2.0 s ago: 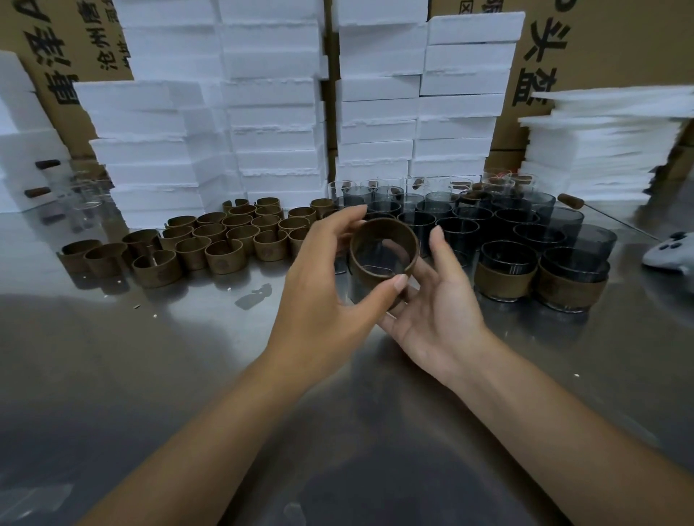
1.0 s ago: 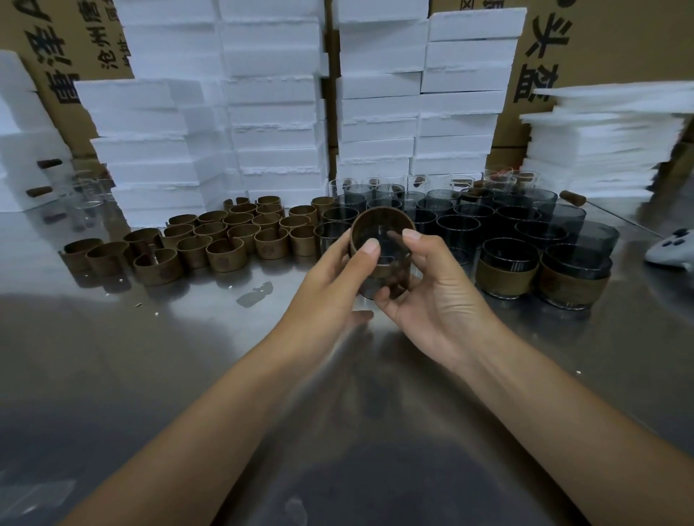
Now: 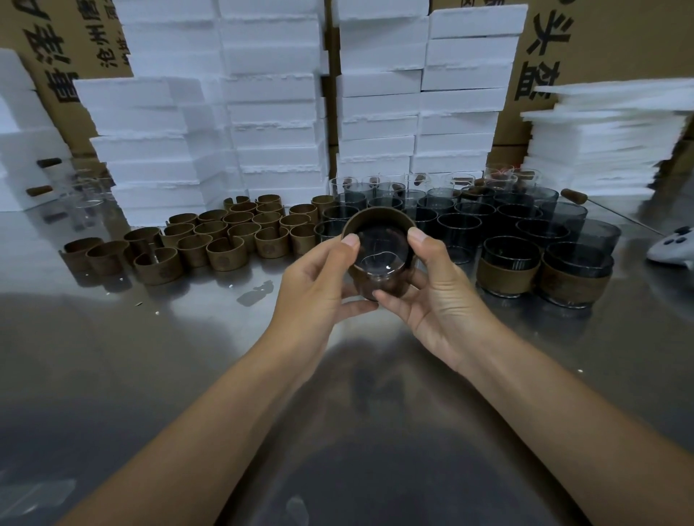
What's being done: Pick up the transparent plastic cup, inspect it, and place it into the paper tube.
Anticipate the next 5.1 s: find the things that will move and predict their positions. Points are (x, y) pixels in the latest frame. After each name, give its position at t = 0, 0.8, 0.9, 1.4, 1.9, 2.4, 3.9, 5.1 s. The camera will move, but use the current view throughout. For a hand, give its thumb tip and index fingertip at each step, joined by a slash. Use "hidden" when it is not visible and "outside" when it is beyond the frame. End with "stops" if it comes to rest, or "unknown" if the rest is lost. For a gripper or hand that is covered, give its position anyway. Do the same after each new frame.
smoky transparent cup: (381, 258) (370, 248) (369, 247) (366, 246) (378, 250) (389, 275) (468, 257) (472, 256)
brown paper tube sleeve: (380, 245) (369, 252) (367, 253) (365, 252) (377, 239) (380, 274) (467, 266) (471, 264)
smoky transparent cup: hidden hidden hidden hidden hidden (377, 245) (377, 245) (374, 288)
left hand: (353, 239)/(379, 242) (348, 256)/(364, 245) (348, 256)/(360, 240) (342, 255)/(353, 240) (351, 253)/(348, 234) (366, 277)/(369, 252) (348, 272)/(359, 256) (336, 252)/(345, 238)
right hand: (404, 231)/(389, 237) (407, 236)/(374, 246) (405, 236)/(378, 246) (398, 239)/(375, 250) (404, 234)/(381, 227) (378, 252)/(393, 231) (465, 263)/(488, 225) (348, 287)/(392, 243)

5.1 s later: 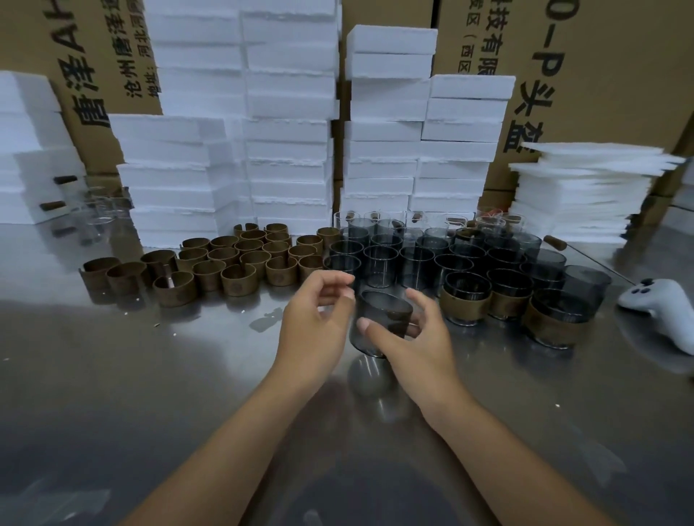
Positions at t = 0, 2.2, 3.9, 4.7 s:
smoky transparent cup: (381, 323) (388, 324) (392, 321) (400, 313)
left hand: (348, 289)/(357, 278) (401, 316)/(414, 286) (401, 311)/(419, 290) (371, 290)/(386, 276)
right hand: (357, 320)/(396, 282) (367, 330)/(369, 309) (369, 325)/(374, 306) (359, 309)/(387, 289)

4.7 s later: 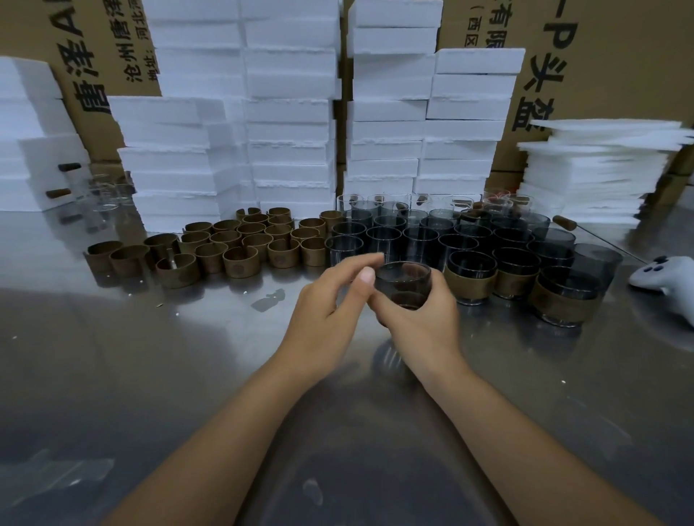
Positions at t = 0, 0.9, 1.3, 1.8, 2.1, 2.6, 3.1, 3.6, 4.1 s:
smoky transparent cup: (401, 289) (360, 270) (391, 290) (385, 278) (383, 279) (385, 283) (388, 272) (380, 279) (382, 276)
left hand: (371, 264)/(387, 252) (384, 286)/(366, 243) (412, 314)/(391, 260) (402, 307)/(391, 255) (398, 310)/(388, 252) (400, 313)/(385, 247) (409, 303)/(394, 252) (398, 309)/(382, 248) (401, 305)/(388, 255)
right hand: (360, 286)/(388, 266) (398, 290)/(392, 267) (404, 290)/(391, 287) (406, 259)/(361, 265) (404, 263)/(346, 286) (397, 272)/(377, 282) (410, 257)/(364, 257) (400, 267)/(352, 302) (398, 270)/(368, 280)

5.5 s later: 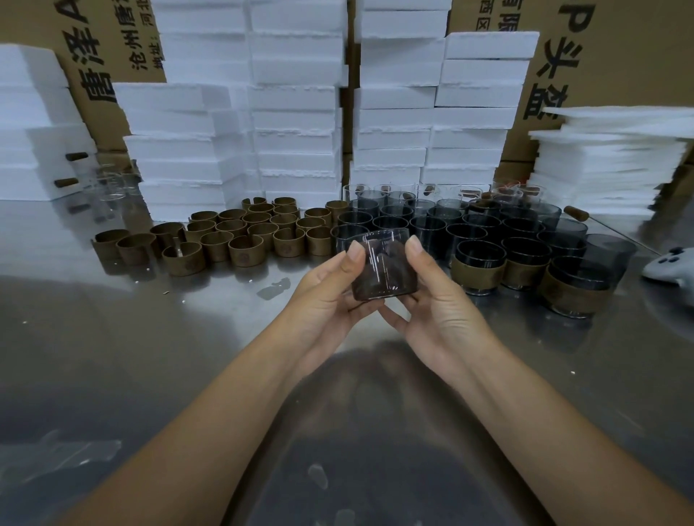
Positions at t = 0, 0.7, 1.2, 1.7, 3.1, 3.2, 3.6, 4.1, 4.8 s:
smoky transparent cup: (383, 264) (383, 265) (386, 270) (383, 261) (383, 261) (383, 263) (385, 258) (383, 258) (370, 253)
left hand: (372, 244)/(397, 245) (368, 245)/(382, 256) (375, 259)/(388, 260) (364, 247)/(390, 252) (367, 249)/(383, 256) (362, 249)/(368, 252) (373, 248)/(380, 250) (363, 243)/(372, 227) (372, 255)/(377, 269)
right hand: (406, 245)/(380, 247) (398, 243)/(375, 257) (388, 253)/(388, 249) (407, 246)/(388, 244) (398, 253)/(378, 263) (393, 257)/(377, 256) (392, 255)/(379, 243) (408, 245)/(386, 233) (384, 261)/(377, 254)

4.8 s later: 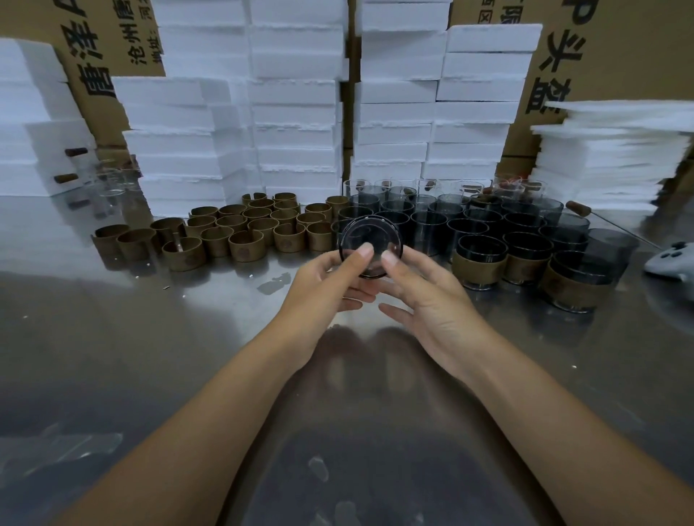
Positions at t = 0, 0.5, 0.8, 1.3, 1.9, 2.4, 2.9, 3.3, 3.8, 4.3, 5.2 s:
smoky transparent cup: (371, 247) (386, 246) (394, 247) (393, 246) (386, 249) (399, 264) (393, 264) (390, 269) (393, 269) (396, 263) (393, 258)
brown paper tube sleeve: (247, 246) (247, 246) (247, 246) (246, 256) (353, 227) (388, 229) (391, 241) (394, 250) stops
left hand: (372, 249)/(378, 264) (357, 234)/(390, 264) (312, 224)/(313, 216) (271, 260)/(260, 245) (365, 218)/(364, 216) (386, 247)/(388, 241) (404, 265)/(383, 208) (404, 280)/(390, 214) (397, 256)/(388, 209) (392, 256)/(403, 241) (383, 252)/(390, 243)
right hand: (385, 254)/(377, 248) (389, 256)/(384, 253) (399, 253)/(393, 257) (400, 249)/(395, 251) (395, 248)/(387, 252) (399, 250)/(396, 255) (424, 228)/(383, 236) (423, 230)/(382, 242) (398, 246)/(391, 245) (404, 245)/(391, 236) (410, 242)/(396, 242)

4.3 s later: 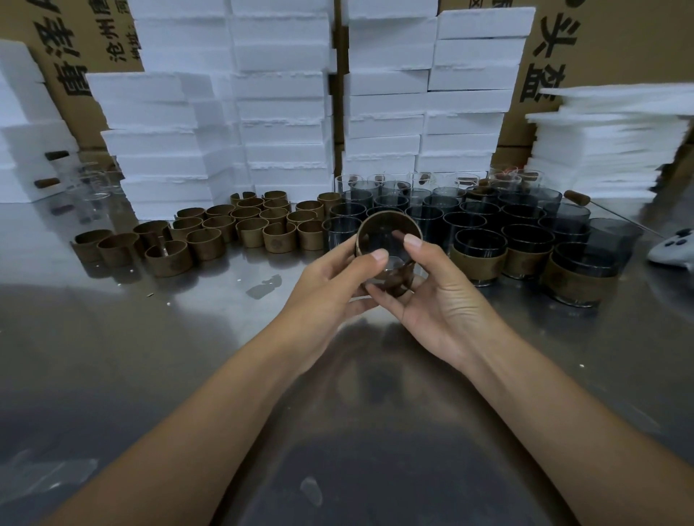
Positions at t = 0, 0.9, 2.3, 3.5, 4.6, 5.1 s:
smoky transparent cup: (390, 262) (387, 257) (384, 257) (388, 250) (501, 283) (496, 265)
brown paper tube sleeve: (388, 245) (388, 249) (375, 262) (392, 241) (503, 293) (492, 274)
left hand: (386, 255)/(397, 238) (376, 251)/(383, 241) (378, 282)/(361, 252) (366, 263)/(366, 233) (344, 276)/(359, 260) (341, 270)/(352, 256)
right hand: (397, 243)/(384, 234) (404, 239)/(389, 240) (402, 240)/(376, 249) (391, 255)/(390, 226) (469, 281)/(525, 241) (476, 271)/(522, 226)

